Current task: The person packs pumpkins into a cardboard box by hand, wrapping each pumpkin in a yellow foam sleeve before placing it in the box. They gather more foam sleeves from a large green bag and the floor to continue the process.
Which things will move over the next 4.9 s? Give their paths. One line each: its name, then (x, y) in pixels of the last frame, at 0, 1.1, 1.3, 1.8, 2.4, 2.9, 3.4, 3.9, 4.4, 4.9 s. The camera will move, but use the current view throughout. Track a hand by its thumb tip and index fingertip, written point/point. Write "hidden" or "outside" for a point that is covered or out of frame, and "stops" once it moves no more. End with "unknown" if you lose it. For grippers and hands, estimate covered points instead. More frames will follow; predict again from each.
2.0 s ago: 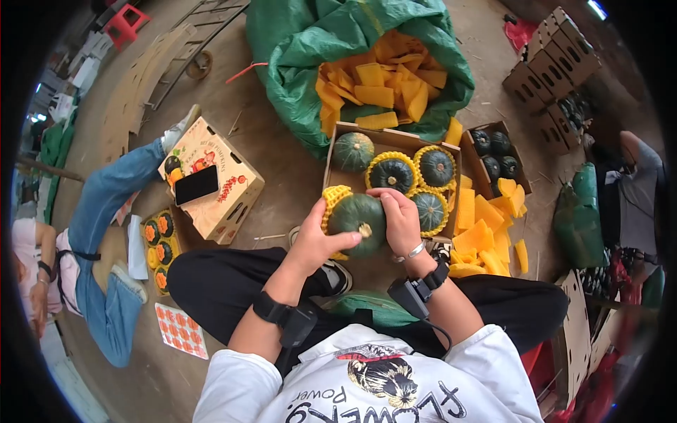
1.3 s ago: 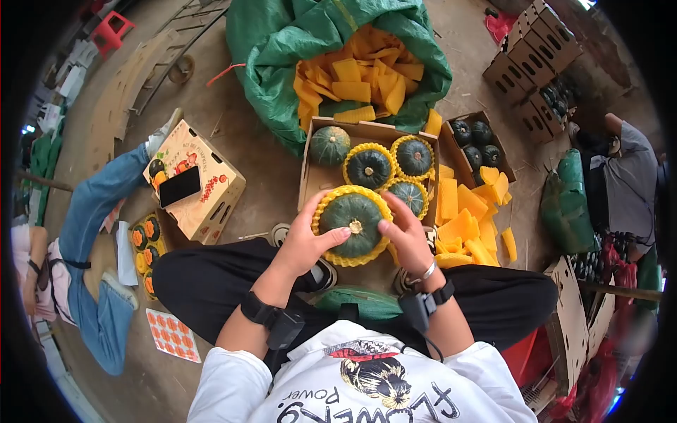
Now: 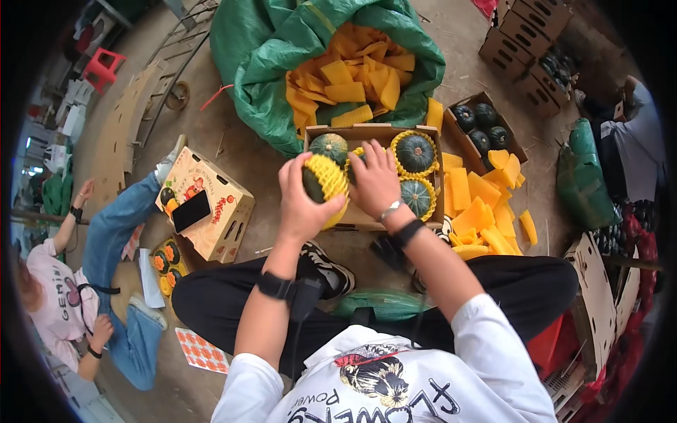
green pumpkin: (320, 182) (332, 197) (327, 193) stops
green pumpkin: (329, 148) (329, 148) (329, 148) (329, 148) (334, 146) (350, 220) (348, 234) (333, 211) (311, 141) (334, 147)
yellow foam sleeve: (330, 185) (335, 198) (326, 193) stops
yellow foam sleeve: hidden hidden (366, 286) (336, 210) (301, 196) (315, 205) (334, 198) (333, 212) (321, 145) (342, 146)
left hand: (340, 197)/(309, 156) (334, 214)/(319, 181) (360, 277)/(366, 234) (304, 209)/(294, 200) (293, 203)/(294, 188) (321, 236)/(334, 196) (320, 240)/(332, 195) (321, 217)/(311, 188) (326, 150)/(301, 117) (344, 163)/(344, 130)
right hand: (353, 178)/(350, 154) (381, 262)/(369, 244) (368, 276)/(365, 254) (370, 211)/(368, 197) (327, 145)/(337, 124) (349, 200)/(330, 193) (357, 199)/(337, 198) (368, 190)/(354, 177) (327, 163)/(334, 153) (332, 199)/(331, 177)

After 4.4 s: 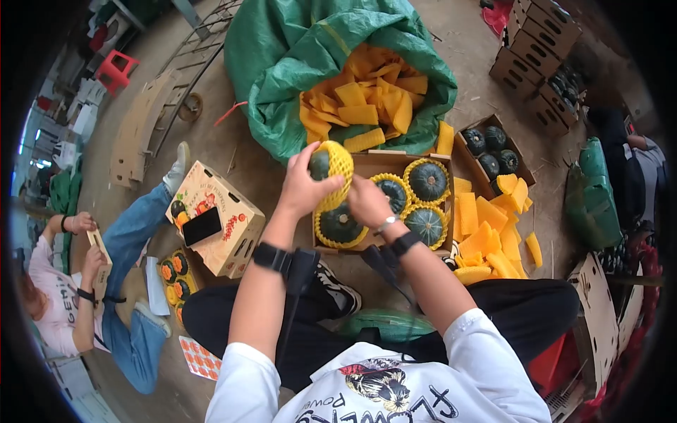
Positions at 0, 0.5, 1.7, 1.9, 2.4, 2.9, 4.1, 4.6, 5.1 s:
green pumpkin: (326, 169) (347, 173) (341, 175) stops
yellow foam sleeve: (335, 173) (355, 172) (340, 175) stops
yellow foam sleeve: hidden hidden (409, 274) (390, 258) (379, 235) hidden hidden (386, 238) (386, 238)
yellow foam sleeve: hidden hidden hidden hidden hidden hidden (394, 242) (390, 157) (396, 161)
left hand: (341, 181)/(316, 145) (356, 189)/(358, 157) (393, 299)/(392, 290) (381, 264)/(372, 241) (384, 242)/(386, 218) (402, 251)/(394, 249) (392, 255)/(385, 223) (386, 160)/(387, 146) (389, 168)/(390, 160)
right hand: (340, 190)/(347, 179) (344, 226)/(343, 204) (424, 253)/(416, 246) (414, 262)/(417, 257) (389, 248)/(395, 238) (454, 216)/(457, 215) (411, 245)/(411, 235) (401, 165)/(405, 150) (491, 187)/(481, 186)

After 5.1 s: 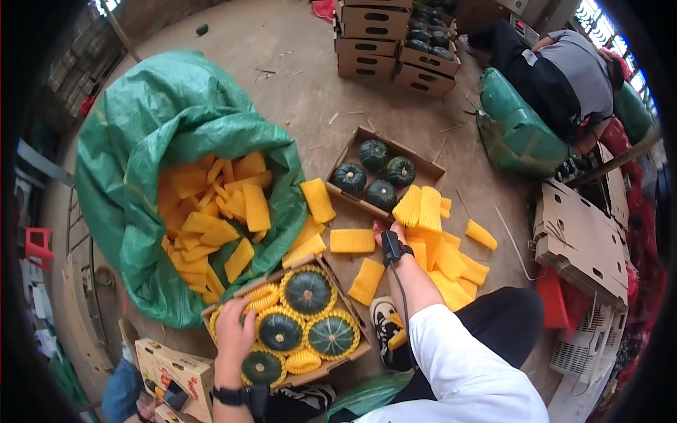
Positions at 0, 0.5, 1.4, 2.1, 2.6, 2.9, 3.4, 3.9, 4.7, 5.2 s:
open cardboard box of pumpkins: (383, 178) (383, 184) (271, 338) (277, 351) (277, 351) (277, 351) (277, 351) (277, 351) (279, 351) (277, 343)
green pumpkin: (373, 153) (363, 158) (231, 341) (243, 369) (243, 369) (243, 369) (247, 397) outside (230, 339) (228, 341)
green pumpkin: (349, 179) (352, 186) (248, 377) (257, 377) stops
green pumpkin: (380, 196) (389, 198) (283, 363) (292, 376) stops
green pumpkin: (400, 171) (401, 168) (291, 311) (297, 319) stops
yellow foam sleeve: hidden hidden hidden outside outside (265, 413) (225, 407) (236, 412) (242, 336) (230, 346)
left hand: (255, 315)/(252, 305) (254, 342)/(252, 335) (231, 386)/(223, 370) outside outside outside/(256, 417) outside/(219, 412) outside (253, 360)/(227, 334) outside/(229, 398)
right hand: (395, 212)/(384, 217) (415, 214)/(412, 214) (333, 377)/(332, 392) outside outside (264, 406)/(253, 403) (229, 392)/(228, 383) (255, 406)/(261, 400) (331, 322)/(323, 308) (380, 359)/(384, 325)

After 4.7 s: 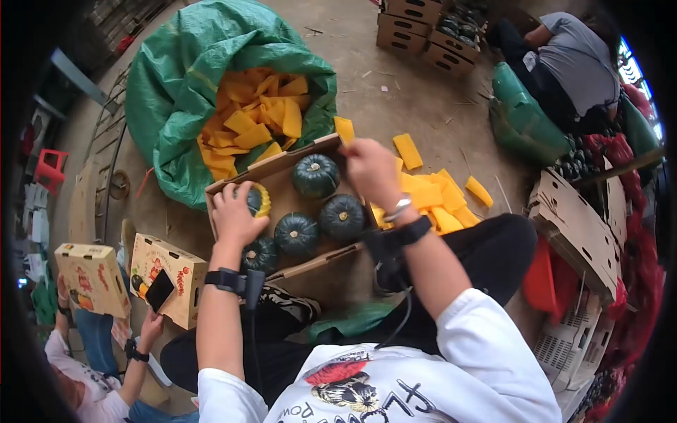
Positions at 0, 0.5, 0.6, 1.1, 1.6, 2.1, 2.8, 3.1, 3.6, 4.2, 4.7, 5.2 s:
green pumpkin: (245, 201) (242, 203) (242, 203) (242, 203) (242, 203) (242, 203) (242, 203) (242, 203) (236, 205) (235, 205) (232, 205) (240, 199)
green pumpkin: (258, 254) (258, 254) (258, 254) (258, 254) (258, 254) (234, 262) (265, 295) (270, 298) (259, 254) (253, 248) (254, 250) (247, 257)
yellow foam sleeve: (258, 200) (244, 208) (244, 208) (244, 208) (244, 208) (244, 208) (244, 208) (244, 208) (234, 212) (231, 208) (225, 206) (248, 198)
yellow foam sleeve: hidden (395, 215) (351, 289) (309, 343) (245, 286) (199, 267) (257, 308) (271, 300) (261, 252) (261, 245) (264, 247) (248, 259)
left hand: (262, 218)/(249, 184) (271, 256)/(239, 208) (328, 295)/(314, 247) (324, 313)/(312, 298) (250, 301)/(252, 280) (235, 290)/(211, 259) (251, 320)/(229, 283) (290, 329)/(251, 278) (273, 272)/(251, 238) (273, 263)/(249, 231) (273, 265)/(256, 232) (258, 217)/(244, 180)
right hand: (351, 153)/(347, 147) (385, 198)/(391, 171) (344, 270)/(337, 240) (333, 339)/(318, 325) (259, 267)/(257, 256) (238, 298)/(191, 265) (285, 274)/(263, 267) (263, 268)/(244, 273) (252, 224)/(224, 206) (239, 218)/(238, 183) (234, 210)/(236, 184) (388, 176)/(389, 170)

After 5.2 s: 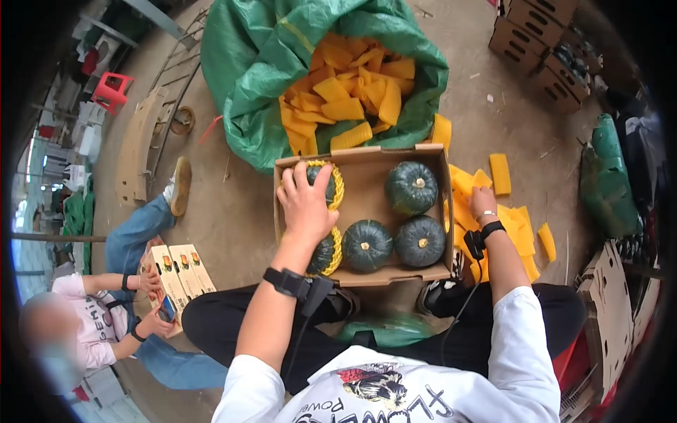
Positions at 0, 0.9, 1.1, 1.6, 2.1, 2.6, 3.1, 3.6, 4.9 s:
green pumpkin: (367, 245) (367, 245) (367, 245) (361, 250) (338, 288) (339, 295) (377, 242) (369, 219) (364, 216)
yellow foam sleeve: (326, 186) (311, 194) stops
yellow foam sleeve: hidden (349, 357) (391, 335) (295, 255) (320, 265) (342, 291) (389, 240) (372, 218) (364, 217)
yellow foam sleeve: hidden hidden hidden hidden hidden hidden hidden (469, 216) (388, 291)
left hand: (332, 211)/(328, 168) (360, 347)/(364, 330) (356, 376)/(362, 352) (288, 267)/(292, 258) (354, 325)/(330, 262) (336, 327)/(311, 273) (391, 283)/(381, 222) (382, 252)/(385, 200) (370, 293)/(365, 273)
right hand: (472, 196)/(475, 190) (364, 363)/(358, 343) (391, 326)/(382, 306) (355, 272)/(358, 237) (341, 291)/(342, 274) (375, 297)/(376, 273) (399, 241)/(400, 234) (471, 217)/(472, 214) (424, 295)/(422, 294)

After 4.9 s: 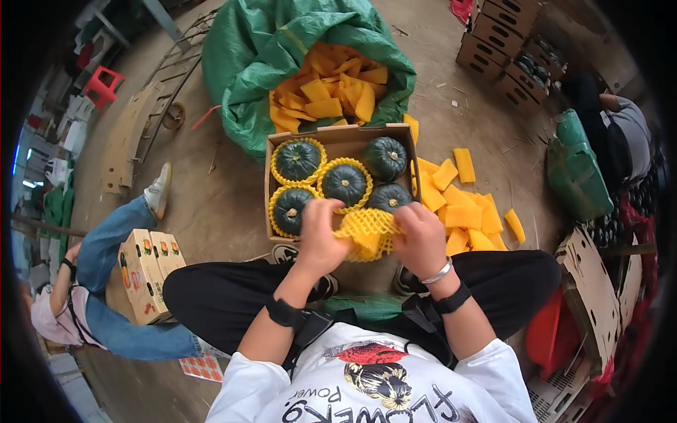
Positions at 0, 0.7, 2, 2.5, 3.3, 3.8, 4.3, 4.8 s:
green pumpkin: (390, 201) (379, 225) (399, 192) (398, 196) (389, 194) stops
green pumpkin: (385, 158) (385, 158) (385, 158) (385, 158) (385, 158) (382, 150) (362, 219) (361, 246)
yellow foam sleeve: (368, 232) (359, 203) (405, 202) (402, 197) (388, 193) stops
yellow foam sleeve: hidden hidden hidden (414, 205) (415, 266) (329, 204) (329, 200) (339, 216)
left hand: (352, 235)/(347, 214) (381, 261)/(367, 201) (411, 208)/(401, 169) (398, 223)/(404, 186) (392, 286)/(389, 267) (326, 206)/(327, 192) (355, 229)/(342, 190) (324, 264)/(347, 217)
right hand: (401, 229)/(400, 223) (367, 238)/(376, 207) (424, 206)/(427, 199) (417, 215)/(416, 209) (431, 231)/(421, 220) (381, 158)/(378, 131) (367, 198)/(360, 183) (374, 204)/(363, 212)

